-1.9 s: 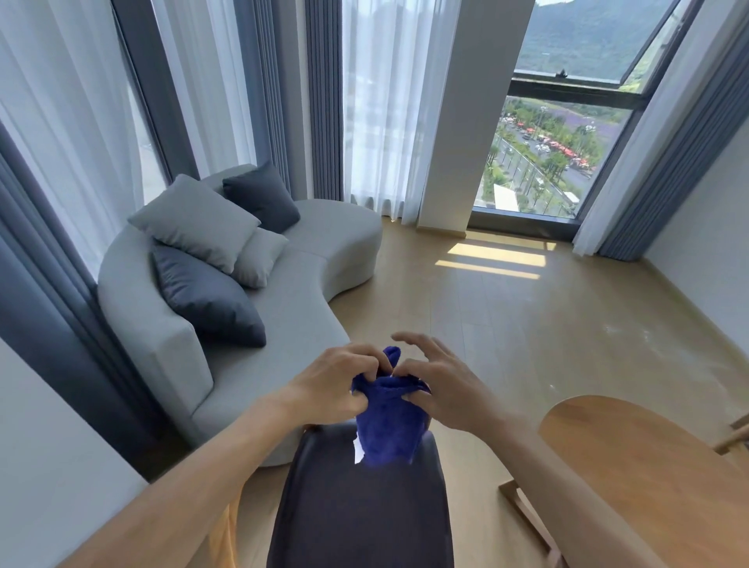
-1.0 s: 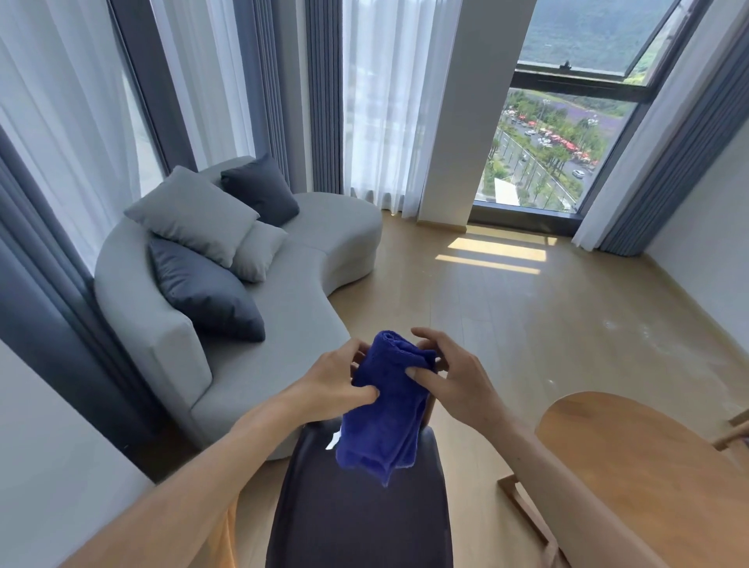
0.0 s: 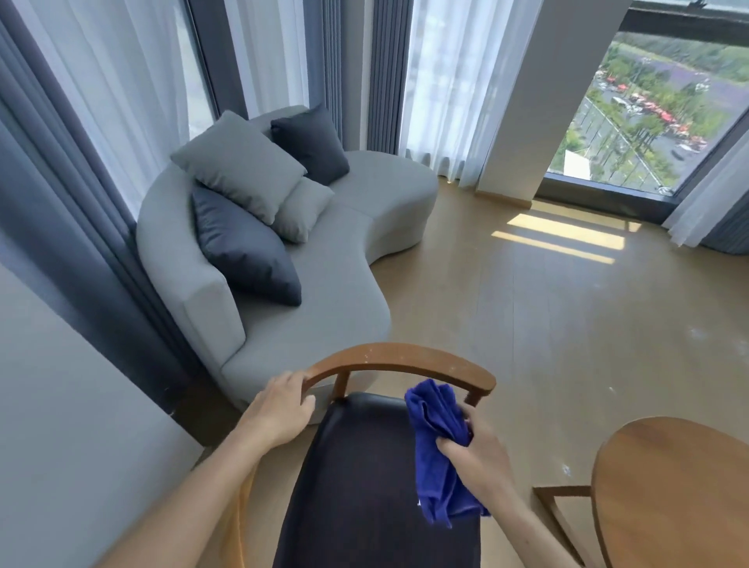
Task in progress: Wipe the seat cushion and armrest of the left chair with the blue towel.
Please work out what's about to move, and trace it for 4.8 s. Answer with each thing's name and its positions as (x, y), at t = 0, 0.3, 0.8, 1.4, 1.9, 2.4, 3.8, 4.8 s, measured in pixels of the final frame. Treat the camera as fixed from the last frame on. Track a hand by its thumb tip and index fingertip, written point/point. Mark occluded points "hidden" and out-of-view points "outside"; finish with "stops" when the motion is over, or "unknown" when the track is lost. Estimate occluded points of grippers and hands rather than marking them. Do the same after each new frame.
blue towel: (435, 454) (465, 418) (468, 361) (317, 345) (450, 355) (334, 345) (295, 375) (321, 377)
left hand: (312, 392)/(309, 374) (313, 391)/(310, 363) (302, 385)/(312, 357) (281, 411)/(297, 377) (298, 397)/(301, 368) (296, 401)/(300, 368) (315, 381)/(296, 360) (329, 367)/(311, 358)
right hand: (441, 436)/(444, 402) (469, 405)/(476, 384) (457, 365)/(471, 349) (315, 362)/(317, 348) (447, 367)/(454, 352) (327, 368)/(331, 345) (378, 353)/(373, 334) (395, 353)/(403, 334)

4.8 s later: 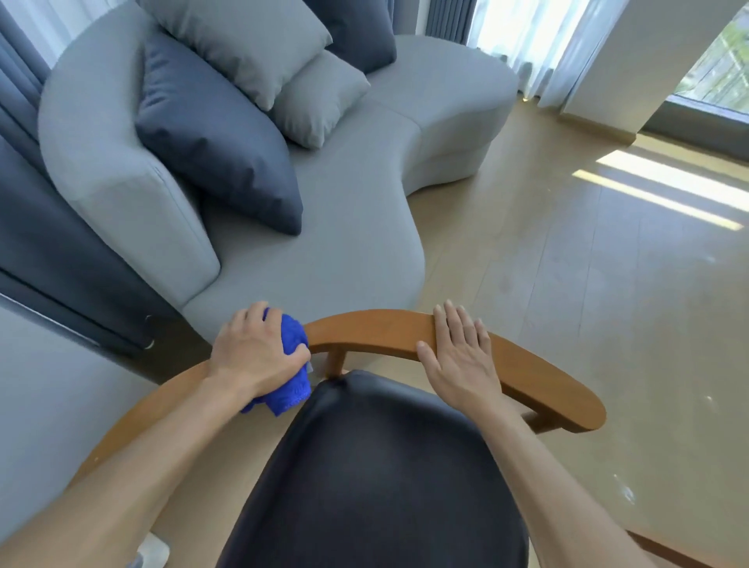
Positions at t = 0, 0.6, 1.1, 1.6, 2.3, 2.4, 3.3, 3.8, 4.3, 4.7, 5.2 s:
blue towel: (290, 357) (411, 329) (236, 365) (112, 508) (117, 500) outside outside outside outside outside outside
left hand: (303, 345)/(280, 322) (412, 320)/(406, 282) (254, 359)/(243, 315) (101, 499)/(58, 469) (123, 488)/(57, 482) outside outside outside outside outside outside
right hand: (424, 336)/(442, 301) (423, 330)/(424, 284) (227, 338)/(229, 314) (274, 373)/(275, 326) (301, 383)/(279, 330) (299, 383)/(280, 330) outside outside outside outside outside

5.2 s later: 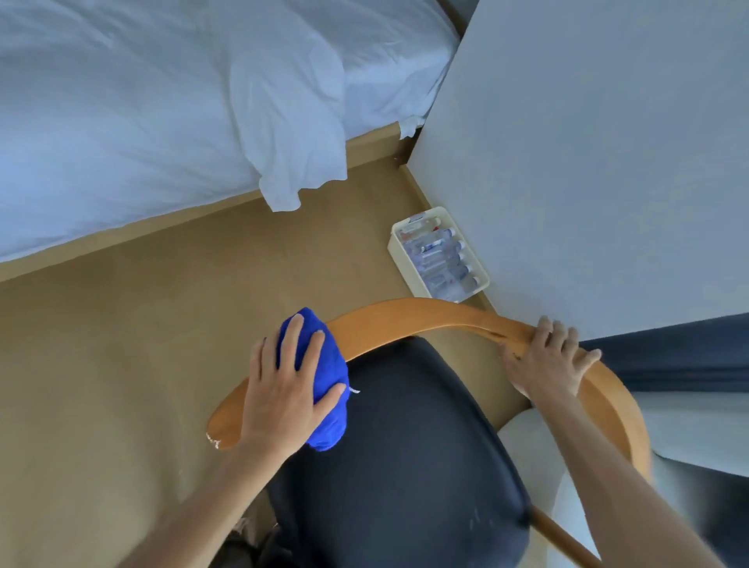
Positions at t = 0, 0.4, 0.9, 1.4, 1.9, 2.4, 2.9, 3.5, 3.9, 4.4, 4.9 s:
blue towel: (325, 372) (324, 373) (329, 327) (226, 458) (339, 345) (479, 308) (451, 309) (418, 383) (392, 390) (291, 426) (290, 457)
left hand: (335, 379)/(308, 341) (336, 372)/(309, 339) (182, 284)/(208, 277) (146, 325)/(166, 314) (243, 325)/(250, 316) (298, 341)/(289, 342) (319, 332)/(313, 319) (460, 324)/(494, 313) (473, 348)/(504, 343) (442, 354)/(470, 340) (442, 354)/(471, 338)
right hand: (506, 340)/(548, 317) (455, 334)/(484, 298) (302, 347)/(330, 314) (193, 510)/(181, 479) (340, 364)/(340, 338) (471, 300)/(489, 289) (444, 334)/(453, 300) (429, 381)/(447, 373) (373, 346)/(397, 344) (252, 437)/(274, 410) (264, 480)/(283, 442)

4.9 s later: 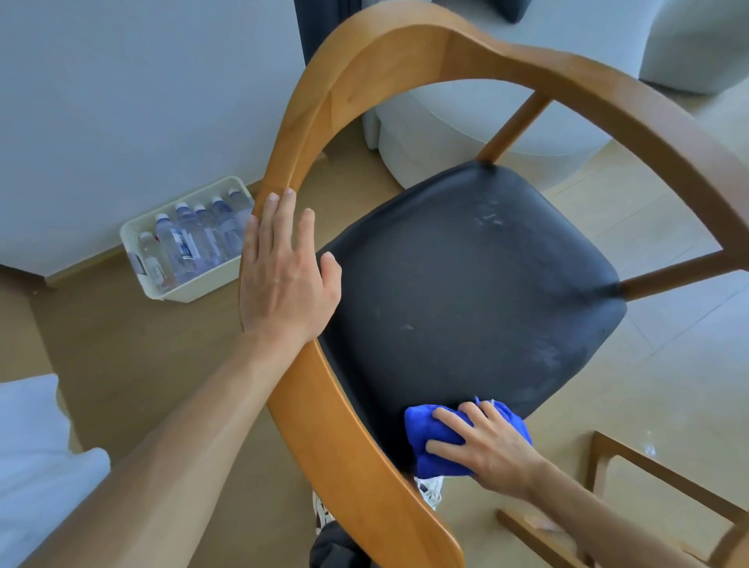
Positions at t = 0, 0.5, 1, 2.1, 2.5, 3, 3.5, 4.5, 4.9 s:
blue towel: (451, 431) (398, 415) (418, 451) (417, 453) (528, 347) (358, 298) (602, 324) (537, 235) (413, 220)
right hand: (476, 461)/(435, 444) (402, 452)/(379, 424) (411, 496)/(400, 460) (424, 504)/(399, 458) (535, 367)/(527, 332) (347, 329)/(338, 302) (605, 320)/(611, 293) (524, 251)/(556, 219) (415, 255)/(406, 230)

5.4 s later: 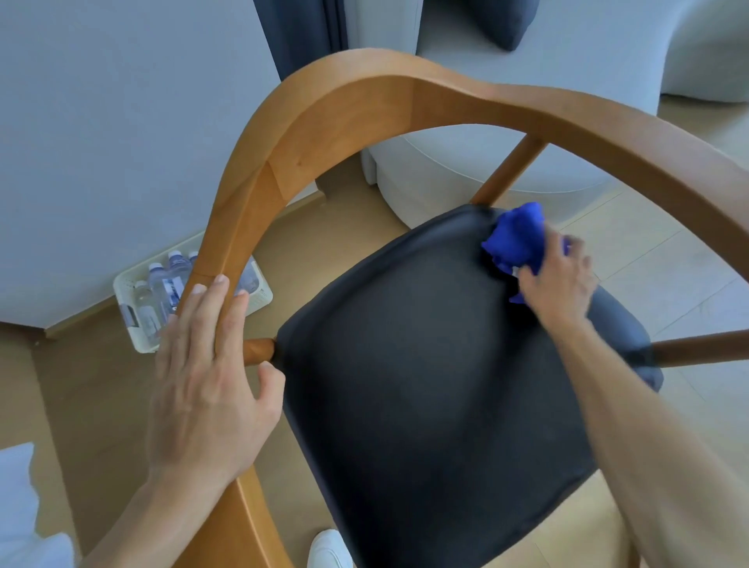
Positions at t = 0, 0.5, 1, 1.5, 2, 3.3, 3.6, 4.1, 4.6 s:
blue towel: (520, 242) (428, 245) (561, 282) (375, 408) (572, 393) (385, 528) outside outside (431, 488)
right hand: (522, 273)/(541, 230) (428, 274)/(444, 238) (570, 314)/(591, 278) (382, 465)/(390, 409) (586, 428)/(594, 383) outside/(385, 521) outside outside (455, 529)/(448, 477)

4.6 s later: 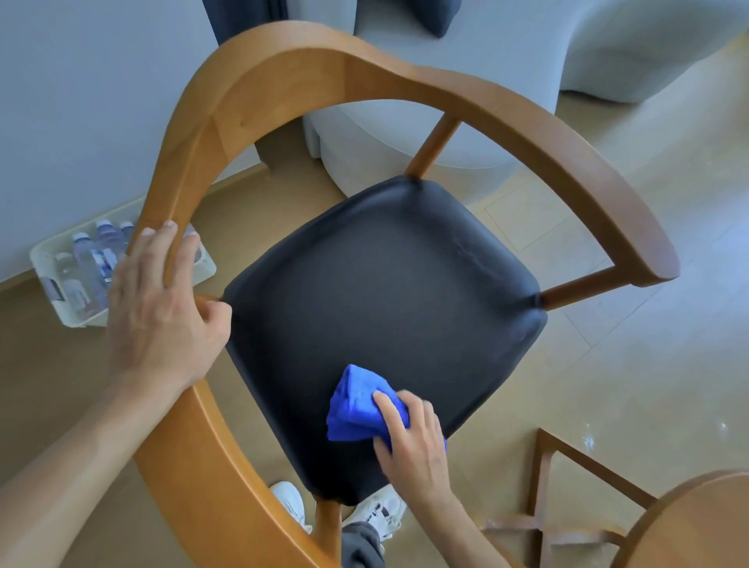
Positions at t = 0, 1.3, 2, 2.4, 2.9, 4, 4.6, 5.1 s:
blue towel: (366, 408) (357, 354) hidden hidden hidden hidden hidden hidden
left hand: (209, 298)/(187, 237) (217, 301)/(196, 262) unknown
right hand: (386, 437)/(380, 396) (351, 374)/(370, 341) unknown

